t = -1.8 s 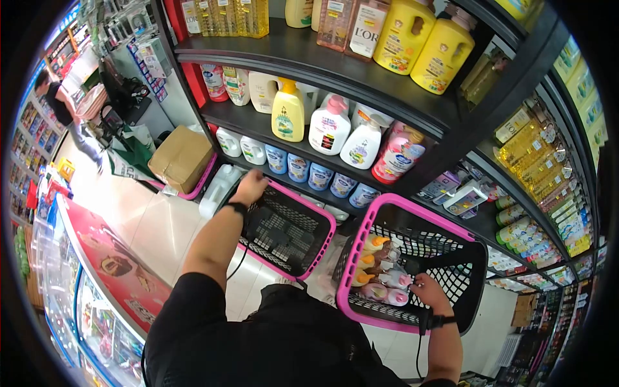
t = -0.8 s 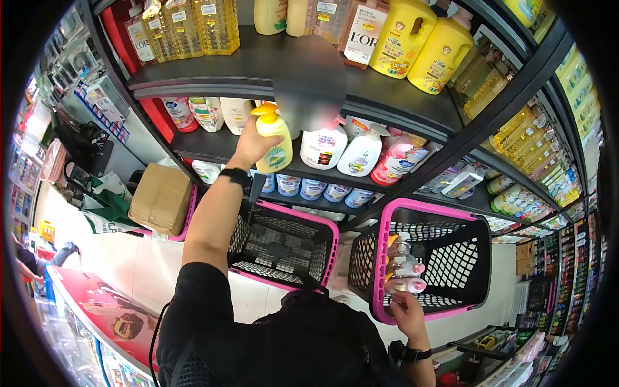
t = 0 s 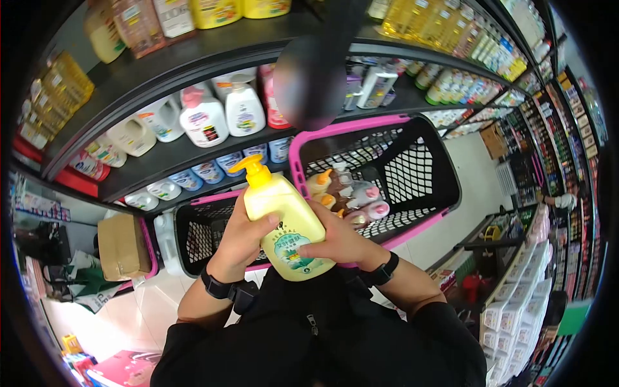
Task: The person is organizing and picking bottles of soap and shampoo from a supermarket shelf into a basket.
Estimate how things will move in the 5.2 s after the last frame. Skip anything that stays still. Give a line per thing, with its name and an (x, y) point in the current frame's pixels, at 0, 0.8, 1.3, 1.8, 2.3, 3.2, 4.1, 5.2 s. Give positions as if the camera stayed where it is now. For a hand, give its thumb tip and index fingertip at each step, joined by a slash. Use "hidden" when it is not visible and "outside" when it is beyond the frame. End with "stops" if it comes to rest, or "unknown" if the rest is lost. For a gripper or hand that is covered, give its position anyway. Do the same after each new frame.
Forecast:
yellow pump bottle with green label: (286, 223) (420, 195) (408, 169) (363, 179) stops
white bottle with pink pump: (203, 118) (203, 118) (203, 118) (203, 118) (203, 118) (203, 118) (205, 119) (266, 252)
left hand: (279, 217)/(272, 182) (433, 216)/(420, 181) (360, 232)/(351, 214) (345, 239)/(334, 230) (344, 238)/(337, 230) (217, 168)/(194, 154) (203, 126)/(192, 105) (234, 251)/(243, 229)
right hand: (299, 252)/(294, 206) (453, 195)/(451, 176) (418, 166)/(423, 155) (372, 177)/(372, 167) (366, 179)/(365, 169) (398, 201)/(395, 188) (387, 234)/(388, 233) (370, 229)/(372, 225)

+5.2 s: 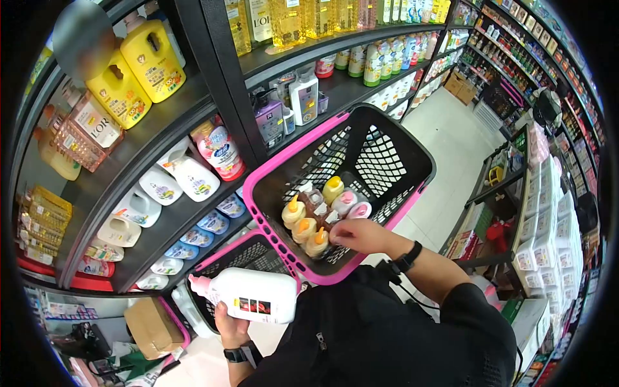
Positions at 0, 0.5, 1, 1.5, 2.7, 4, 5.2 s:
white bottle with pink pump: (250, 295) (338, 234) (375, 178) (369, 164) (346, 173) stops
white pump bottle with lavender print: (194, 177) (194, 177) (194, 177) (194, 177) (194, 177) (193, 189) (385, 172)
left hand: (219, 303)/(224, 281) (359, 240)/(326, 211) (391, 189)/(366, 166) (333, 246)/(317, 239) (302, 241)/(286, 238) (197, 189)/(180, 185) (393, 187)/(373, 169)
right hand: (338, 241)/(340, 236) (356, 218)/(332, 201) (387, 172)/(377, 159) (374, 155)/(369, 145) (348, 165)/(344, 156) (352, 242)/(353, 234) (403, 169)/(399, 153)

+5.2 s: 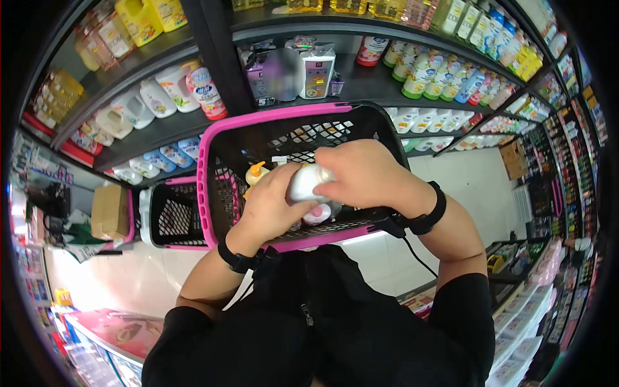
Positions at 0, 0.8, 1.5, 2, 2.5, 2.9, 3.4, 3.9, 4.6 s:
white pump bottle with lavender print: (309, 183) (334, 189) (338, 186) stops
pink bottle with gold pump: (206, 91) (206, 91) (206, 91) (206, 91) (206, 88) (208, 89) (158, 124) (198, 190) (316, 193)
left hand: (310, 205)/(298, 172) (242, 233)/(234, 228) (244, 232)/(238, 226) (185, 126)/(176, 116) (207, 92)/(194, 74) (208, 98)/(194, 83) (155, 124)/(143, 117) (185, 217)/(175, 177) (316, 215)/(303, 178)
right hand: (323, 190)/(333, 170) (342, 184)/(337, 177) (345, 181)/(347, 170) (306, 225)/(308, 210) (300, 226)/(303, 223) (300, 227)/(303, 223) (297, 228)/(303, 224) (241, 211)/(235, 172) (328, 204)/(336, 177)

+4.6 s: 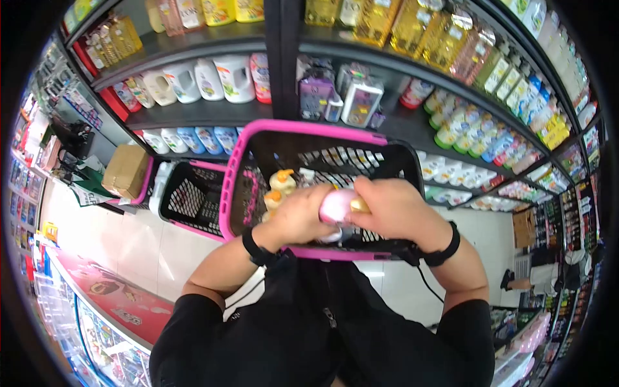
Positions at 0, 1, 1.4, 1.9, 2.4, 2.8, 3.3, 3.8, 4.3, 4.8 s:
pink bottle with gold pump: (339, 208) (356, 231) (357, 230) (359, 230) stops
left hand: (335, 227)/(333, 190) (266, 223)/(258, 214) (268, 222)/(260, 220) (270, 224)/(261, 218) (272, 224)/(265, 219) (269, 225)/(262, 221) (274, 232)/(266, 227) (358, 231)/(359, 222) (372, 233)/(373, 225) (369, 234)/(369, 228)
right hand: (352, 218)/(364, 196) (368, 225)/(368, 217) (367, 229)/(368, 224) (367, 233)/(373, 225) (373, 242)/(378, 235) (400, 240)/(405, 231) (405, 238)/(409, 233) stops

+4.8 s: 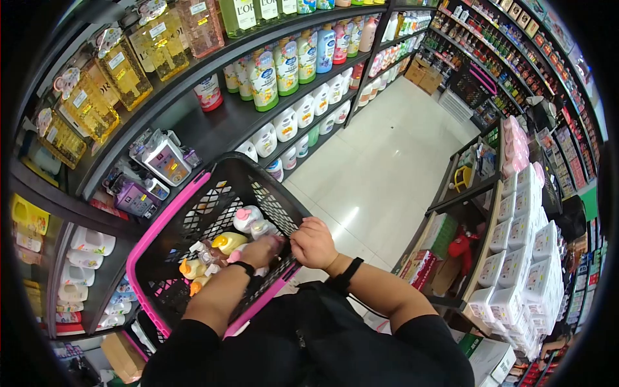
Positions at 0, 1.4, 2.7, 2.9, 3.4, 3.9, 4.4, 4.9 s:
pink bottle with gold pump: (274, 244) (181, 291) (95, 276) (93, 258) (97, 238) (102, 236) stops
left hand: (275, 249)/(272, 243) (214, 328)/(175, 293) (109, 289)/(95, 278) (109, 271)/(96, 260) (114, 249)/(102, 238) (117, 245)/(107, 232) (126, 245)/(114, 235) (129, 252)/(116, 244)
right hand: (294, 242)/(294, 239) (191, 322)/(172, 271) (178, 349)/(175, 332) (175, 350)/(174, 332) (176, 348)/(180, 333) (176, 348)/(181, 336) (177, 349)/(184, 338) (178, 348)/(188, 340)

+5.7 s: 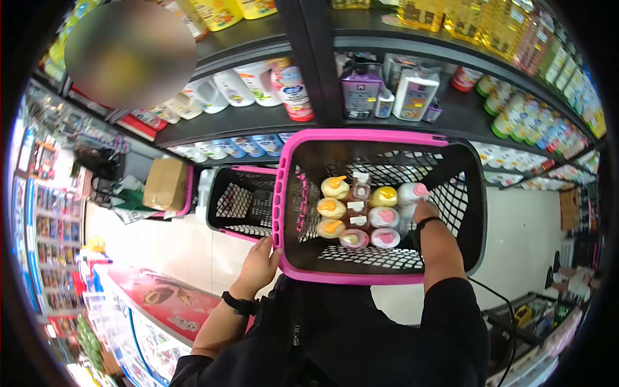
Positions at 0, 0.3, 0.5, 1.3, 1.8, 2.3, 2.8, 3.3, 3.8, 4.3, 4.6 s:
white pump bottle with lavender print: (408, 213) (408, 213) (414, 211) (212, 203) (204, 183) (226, 144) (252, 100) (260, 97) stops
left hand: (280, 250)/(273, 239) (280, 251)/(271, 234) (281, 242)/(268, 215) (221, 227)/(239, 185) (208, 207)/(221, 171) (231, 160)/(234, 139) (255, 115)/(254, 98) (259, 121)/(261, 104) (258, 120)/(261, 107) (269, 186)/(266, 168) (290, 249)/(297, 238)
right hand: (416, 207)/(418, 199) (418, 212)/(422, 207) (423, 207)/(426, 201) (203, 187)/(211, 160) (202, 201)/(212, 172) (236, 206)/(240, 179) (257, 226)/(254, 207) (257, 223)/(254, 206) (259, 224)/(256, 207) (273, 227)/(271, 213) (391, 197)/(392, 186)

